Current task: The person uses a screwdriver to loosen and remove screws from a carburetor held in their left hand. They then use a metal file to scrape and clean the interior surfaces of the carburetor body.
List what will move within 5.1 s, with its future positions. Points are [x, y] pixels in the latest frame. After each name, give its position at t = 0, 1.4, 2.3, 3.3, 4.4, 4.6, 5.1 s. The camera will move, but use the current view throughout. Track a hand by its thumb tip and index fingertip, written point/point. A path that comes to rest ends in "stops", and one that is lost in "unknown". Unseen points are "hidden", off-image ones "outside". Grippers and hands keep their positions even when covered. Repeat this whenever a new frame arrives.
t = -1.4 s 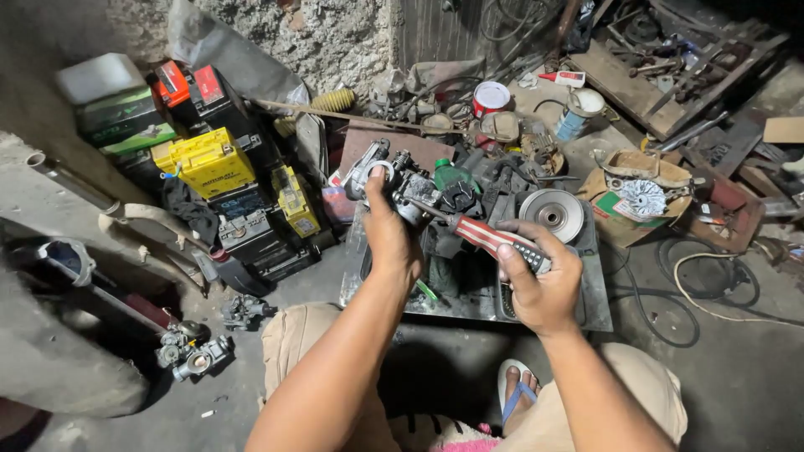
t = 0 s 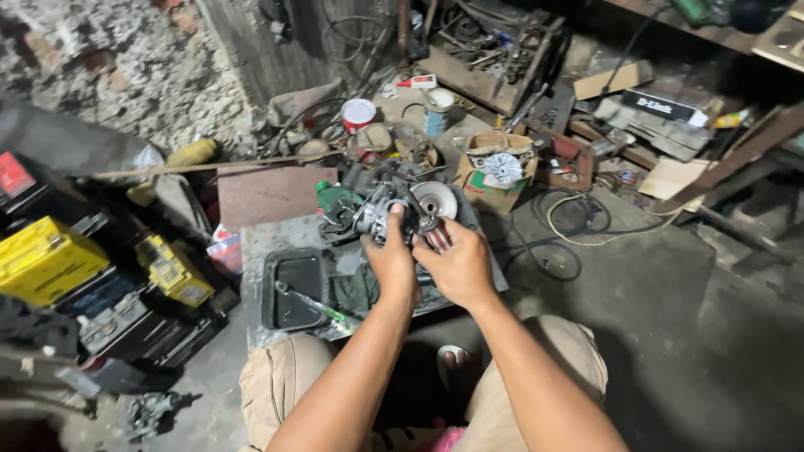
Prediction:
silver carburetor body: [387, 215] [354, 190] [287, 217] [253, 222] [261, 217] [265, 210] [252, 203]
stars-and-stripes handled screwdriver: [433, 230] [423, 224] [371, 252] [342, 289] [346, 303] [343, 301] [330, 283]
metal carburetor float bowl: hidden hidden [315, 233] [281, 239] [290, 237] [296, 230] [283, 221]
left hand: [401, 198]/[372, 222] [363, 192]/[331, 186] [251, 205]/[285, 199] [207, 232]/[236, 210] [213, 232]/[243, 207] [226, 225]/[247, 205] [238, 207]/[236, 205]
right hand: [412, 239]/[423, 242] [386, 228]/[397, 226] [368, 276]/[366, 244] [344, 309]/[330, 278] [354, 294]/[333, 277] [352, 291]/[327, 273] [323, 293]/[314, 256]

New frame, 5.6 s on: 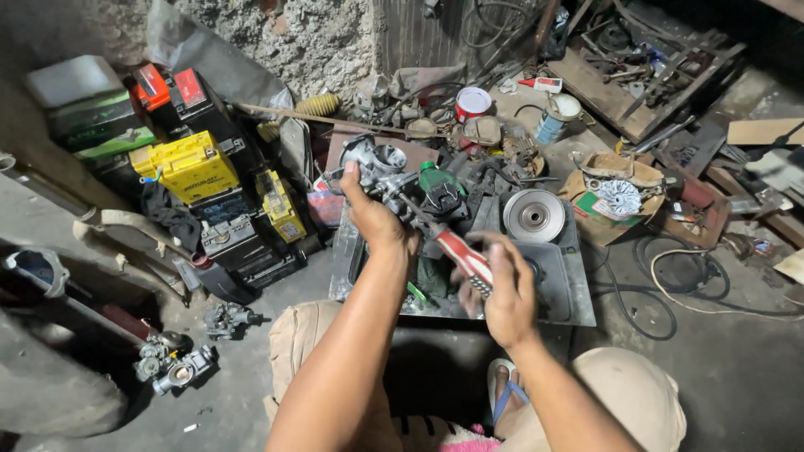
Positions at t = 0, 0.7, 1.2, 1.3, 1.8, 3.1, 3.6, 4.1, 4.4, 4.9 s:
silver carburetor body: [377, 172] [361, 177] [369, 168] [370, 164] [366, 161] [365, 167] [367, 162] [363, 165] stops
stars-and-stripes handled screwdriver: [455, 249] [442, 252] [439, 246] [444, 242] [432, 240] [439, 249] [437, 240] [433, 250] stops
left hand: [347, 155]/[371, 161] [328, 162]/[342, 170] [336, 167]/[359, 156] [338, 164]/[364, 153] [333, 162]/[361, 150] [331, 167]/[359, 155] [334, 164]/[363, 151] [330, 167]/[361, 156] [325, 169]/[352, 159] [331, 170]/[363, 159]
right hand: [501, 245]/[470, 237] [453, 274]/[471, 242] [474, 262]/[472, 237] [453, 272]/[482, 235] [461, 260]/[457, 232] [448, 285]/[480, 249] [449, 276]/[484, 237] [459, 284]/[465, 248] stops

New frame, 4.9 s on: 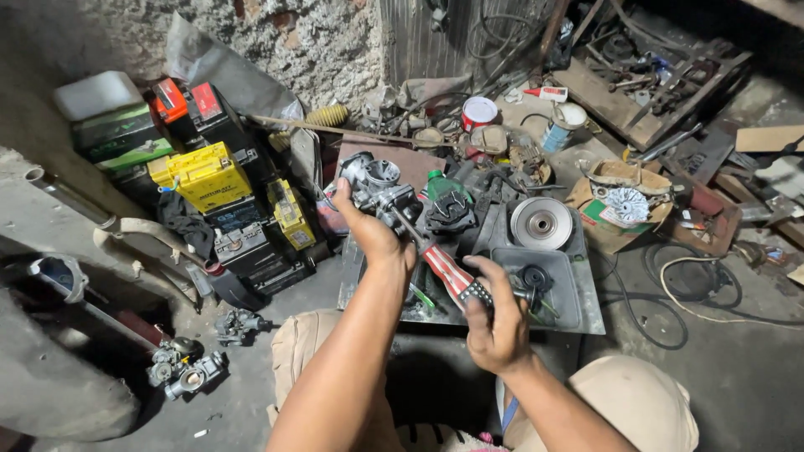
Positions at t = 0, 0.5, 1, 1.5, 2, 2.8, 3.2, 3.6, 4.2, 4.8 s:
stars-and-stripes handled screwdriver: [442, 265] [454, 257] [452, 253] [448, 262] [453, 262] [462, 253] [449, 264] [451, 263] [462, 253] [455, 256]
left hand: [341, 184]/[371, 173] [347, 170]/[380, 169] [344, 168]/[374, 167] [333, 175]/[364, 175] [348, 185]/[377, 173] [343, 164]/[376, 167] [337, 170]/[370, 171] [341, 174]/[375, 174] [353, 165]/[386, 168] [345, 168]/[376, 171]
right hand: [469, 297]/[472, 258] [455, 298]/[476, 251] [454, 281]/[482, 241] [484, 285]/[486, 249] [474, 295]/[490, 252] [482, 285]/[498, 252] [454, 300]/[497, 269] [476, 294]/[484, 261] [485, 278]/[489, 247] [486, 283]/[473, 255]

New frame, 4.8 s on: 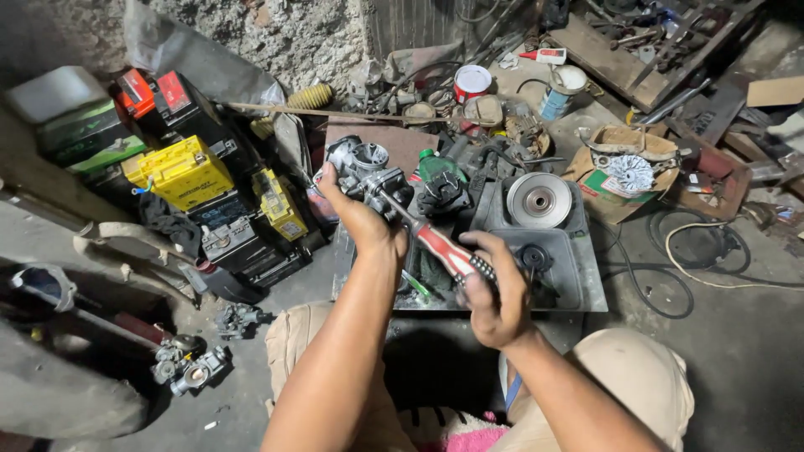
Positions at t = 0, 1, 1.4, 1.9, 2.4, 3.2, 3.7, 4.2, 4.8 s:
silver carburetor body: [362, 168] [361, 174] [364, 171] [363, 174] [357, 178] [359, 175] [356, 172] [359, 178] [380, 180]
stars-and-stripes handled screwdriver: [440, 247] [440, 252] [443, 242] [444, 241] [438, 252] [443, 254] [444, 245] [433, 253] [467, 247]
metal carburetor float bowl: [386, 188] [384, 194] [388, 190] [386, 193] [381, 198] [383, 197] [381, 194] [382, 196] [402, 202]
left hand: [320, 159]/[355, 159] [317, 161]/[355, 160] [326, 158]/[359, 160] [326, 158]/[356, 158] [320, 164]/[346, 169] [321, 165]/[352, 162] [317, 162]/[351, 159] [317, 169]/[353, 163] [338, 167]/[372, 165]
right hand: [473, 274]/[460, 244] [459, 280]/[471, 243] [448, 268]/[481, 230] [459, 267]/[484, 225] [470, 273]/[467, 239] [481, 279]/[484, 240] [481, 262]/[486, 231] [437, 276]/[443, 251] [426, 252]/[444, 251]

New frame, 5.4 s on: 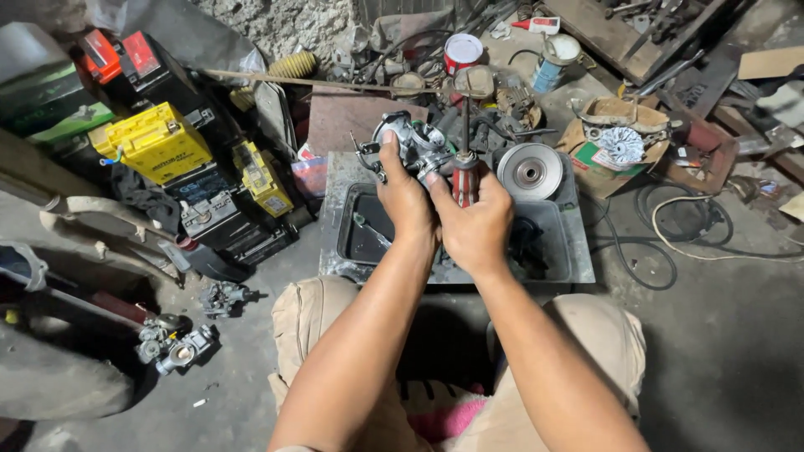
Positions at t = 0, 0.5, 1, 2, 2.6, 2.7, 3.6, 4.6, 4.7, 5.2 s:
silver carburetor body: [408, 143] [427, 144] [448, 163] [452, 152] [438, 146] [435, 149] [413, 150] [378, 136] [390, 130] [393, 156]
stars-and-stripes handled screwdriver: [465, 176] [473, 169] [521, 172] [502, 175] [521, 172] [537, 170] [518, 212] [433, 156] [448, 144] [441, 166]
metal carburetor float bowl: hidden hidden [464, 187] [475, 174] [483, 172] [503, 169] hidden hidden hidden hidden
left hand: [399, 124]/[401, 141] [420, 122]/[417, 143] [416, 136]/[441, 152] [443, 126]/[442, 147] [398, 111]/[442, 132] [384, 116]/[438, 133] [358, 130]/[428, 138] [321, 132]/[394, 126] [343, 133]/[405, 140] [353, 145]/[395, 155]
right hand: [433, 182]/[446, 176] [452, 179]/[461, 175] [497, 178]/[500, 188] [465, 193]/[491, 198] [483, 188]/[501, 193] [499, 178]/[515, 190] [501, 227]/[530, 213] [389, 182]/[427, 158] [395, 173]/[437, 155] [396, 194]/[434, 151]

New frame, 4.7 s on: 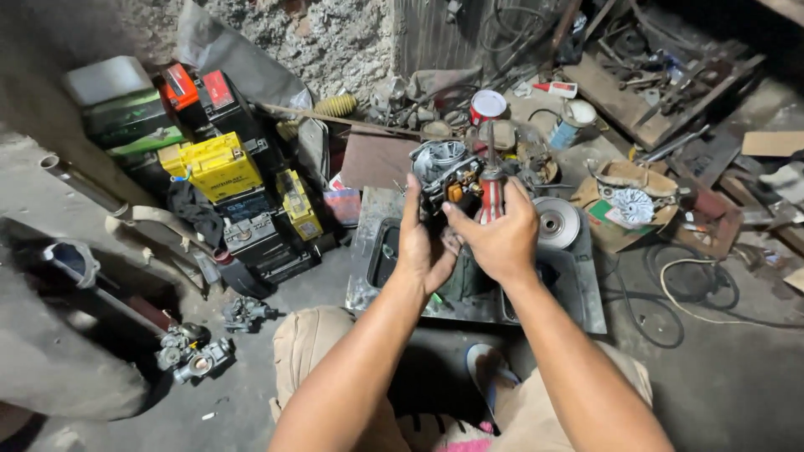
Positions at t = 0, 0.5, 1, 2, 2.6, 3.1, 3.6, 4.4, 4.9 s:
silver carburetor body: [443, 175] [443, 196] [404, 200] [377, 193] [385, 196] [382, 194] [382, 198] [377, 192] [384, 188]
stars-and-stripes handled screwdriver: [492, 191] [484, 208] [465, 237] [452, 258] [450, 258] [453, 257] [450, 259] [447, 268] [452, 277]
left hand: [407, 173]/[454, 184] [412, 184]/[441, 195] [407, 188]/[415, 197] [374, 180]/[379, 191] [374, 186]/[390, 193] [377, 190]/[388, 198] [376, 190]/[386, 201] [382, 179]/[372, 189] [397, 187]/[374, 185]
right hand: [444, 210]/[482, 199] [443, 229]/[480, 195] [442, 253]/[466, 220] [450, 277]/[450, 243] [453, 280]/[448, 248] [455, 276]/[449, 246] [451, 278]/[445, 246] [462, 275]/[445, 244] [466, 273]/[442, 248]

